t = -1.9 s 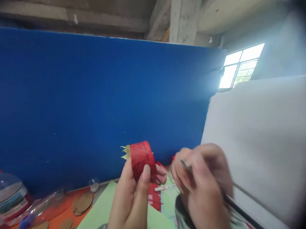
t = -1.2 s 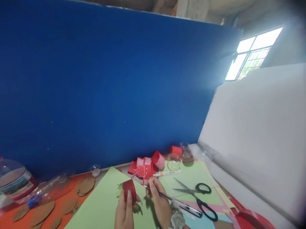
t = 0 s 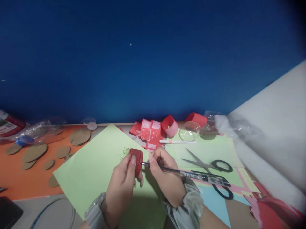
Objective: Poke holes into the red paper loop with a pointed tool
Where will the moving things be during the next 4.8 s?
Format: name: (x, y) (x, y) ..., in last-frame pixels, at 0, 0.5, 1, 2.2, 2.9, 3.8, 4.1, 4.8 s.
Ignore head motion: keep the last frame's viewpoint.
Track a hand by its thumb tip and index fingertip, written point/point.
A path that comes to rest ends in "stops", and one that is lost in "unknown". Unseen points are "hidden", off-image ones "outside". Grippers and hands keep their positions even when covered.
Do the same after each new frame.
black and clear pen: (184, 173) (183, 172) (183, 172) (184, 175) (184, 175) (196, 186) (194, 176) (192, 163)
left hand: (136, 156)/(139, 173) (136, 156)/(139, 172) (136, 157)/(139, 175) (136, 157)/(138, 174) (136, 156)/(139, 171) (140, 160)/(144, 167) (139, 160)/(145, 167) (137, 156)/(143, 169)
right hand: (150, 155)/(155, 166) (147, 155)/(155, 167) (149, 155)/(155, 166) (147, 156)/(154, 168) (146, 159)/(153, 170) (161, 153)/(161, 166) (163, 147)/(162, 161) (155, 152)/(152, 160)

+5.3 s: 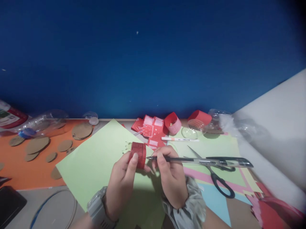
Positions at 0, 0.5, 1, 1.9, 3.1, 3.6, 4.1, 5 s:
red paper loop with green leaves: (138, 155) (141, 156) (141, 157) (141, 158) (141, 158) (134, 152) (141, 154) (144, 160)
black and clear pen: (198, 160) (200, 161) (197, 158) (196, 156) (198, 158) (187, 168) (207, 172) (202, 178)
left hand: (137, 151)/(144, 165) (142, 153)/(147, 168) (142, 153)/(146, 168) (142, 154)/(148, 171) (142, 154)/(147, 172) (137, 151)/(147, 156) (144, 155)/(152, 166) (147, 158)/(148, 173)
right hand: (159, 151)/(156, 160) (159, 150)/(155, 160) (157, 151)/(155, 162) (154, 153)/(154, 163) (155, 152)/(154, 162) (150, 144)/(147, 146) (164, 145)/(165, 158) (158, 152)/(155, 167)

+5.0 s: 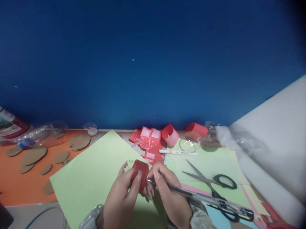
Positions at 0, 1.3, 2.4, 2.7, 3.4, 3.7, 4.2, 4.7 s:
red paper loop with green leaves: (140, 174) (140, 174) (140, 174) (140, 175) (141, 174) (139, 168) (143, 173) (144, 173)
black and clear pen: (197, 197) (194, 193) (194, 194) (196, 197) (194, 194) (188, 195) (202, 207) (208, 207)
left hand: (142, 172)/(143, 188) (141, 173)/(143, 190) (141, 173)/(143, 191) (141, 173)/(143, 190) (141, 176)/(146, 188) (139, 173)/(147, 177) (142, 176)/(147, 191) (143, 175)/(149, 188)
right hand: (153, 166)/(150, 182) (148, 169)/(151, 184) (149, 169)/(152, 185) (151, 169)/(153, 185) (150, 170)/(153, 186) (159, 167)/(157, 184) (156, 169)/(156, 186) (160, 168)/(155, 183)

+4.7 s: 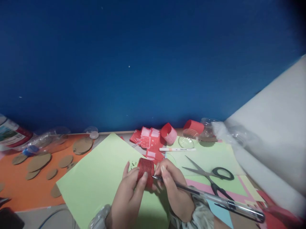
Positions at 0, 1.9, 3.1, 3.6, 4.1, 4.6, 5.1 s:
black and clear pen: (206, 195) (197, 186) (193, 164) (194, 164) (196, 164) (196, 163) (198, 164)
right hand: (161, 164)/(157, 179) (161, 161)/(160, 174) (159, 165)/(158, 175) (155, 167)/(157, 177) stops

